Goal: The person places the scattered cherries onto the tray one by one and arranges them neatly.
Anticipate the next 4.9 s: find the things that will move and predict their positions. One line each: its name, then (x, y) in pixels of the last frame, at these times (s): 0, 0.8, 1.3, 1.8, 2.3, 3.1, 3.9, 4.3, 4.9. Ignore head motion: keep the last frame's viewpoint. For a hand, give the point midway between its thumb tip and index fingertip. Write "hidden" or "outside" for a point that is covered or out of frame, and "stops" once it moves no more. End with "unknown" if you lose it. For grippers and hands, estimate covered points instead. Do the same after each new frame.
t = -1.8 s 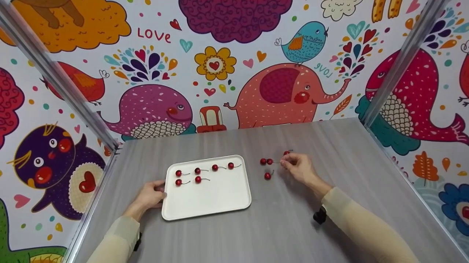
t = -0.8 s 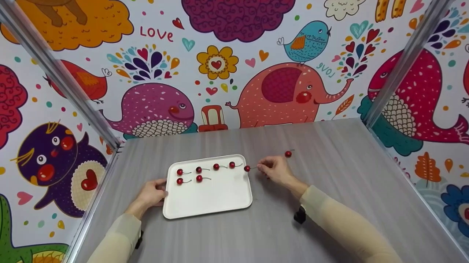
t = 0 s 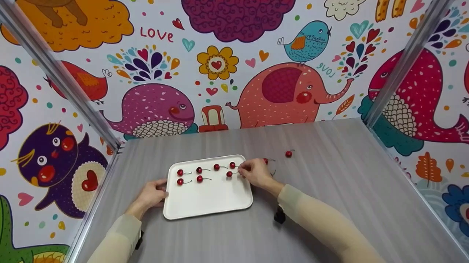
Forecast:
red cherry with stem: (229, 174) (217, 176) stops
right hand: (238, 174) (226, 177) (226, 178) (227, 177) (231, 175) (254, 169) (280, 162) (293, 160) (297, 154)

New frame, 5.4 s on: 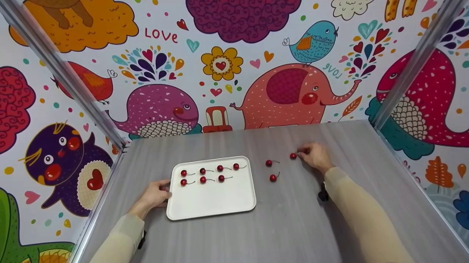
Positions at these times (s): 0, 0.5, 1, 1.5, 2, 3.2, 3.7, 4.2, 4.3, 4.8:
red cherry with stem: (293, 156) (293, 155) (293, 152) (294, 151) (287, 157) (262, 169) (248, 173) (240, 175) (239, 174) (236, 176)
right hand: (297, 155) (297, 156) (299, 157) (300, 159) (294, 165) (270, 176) (256, 178) (247, 177) (247, 177) (243, 179)

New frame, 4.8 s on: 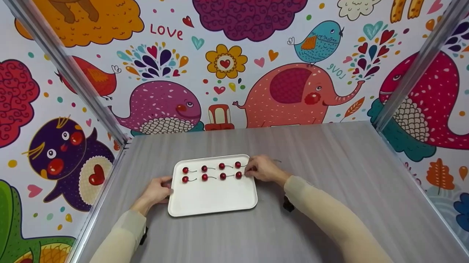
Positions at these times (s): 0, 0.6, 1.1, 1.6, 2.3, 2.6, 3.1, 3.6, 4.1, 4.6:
right hand: (245, 178) (245, 177) (248, 173) (263, 168) (282, 172) (281, 176) (276, 179) (277, 177) (279, 176) (281, 175)

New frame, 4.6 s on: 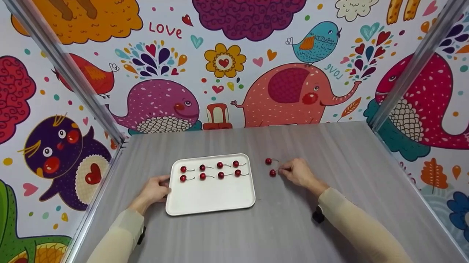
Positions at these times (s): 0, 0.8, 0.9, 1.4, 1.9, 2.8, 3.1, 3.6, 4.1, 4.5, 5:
red cherry with stem: (273, 173) (260, 171) (258, 171) (245, 176) (227, 181) (221, 187) stops
right hand: (279, 175) (267, 174) (265, 175) (252, 179) (234, 182) (228, 190) (228, 190) (229, 189) (241, 183) (255, 177) (275, 171)

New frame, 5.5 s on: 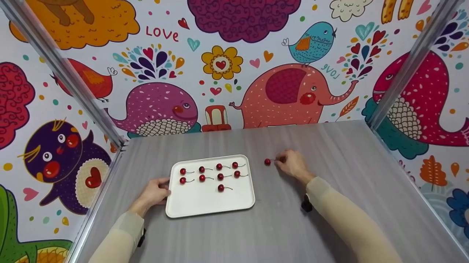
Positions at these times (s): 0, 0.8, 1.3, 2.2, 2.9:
red cherry with stem: (267, 161) (268, 161) (268, 159) (253, 179) (236, 187)
right hand: (276, 164) (272, 166) (272, 164) (261, 183) (245, 188)

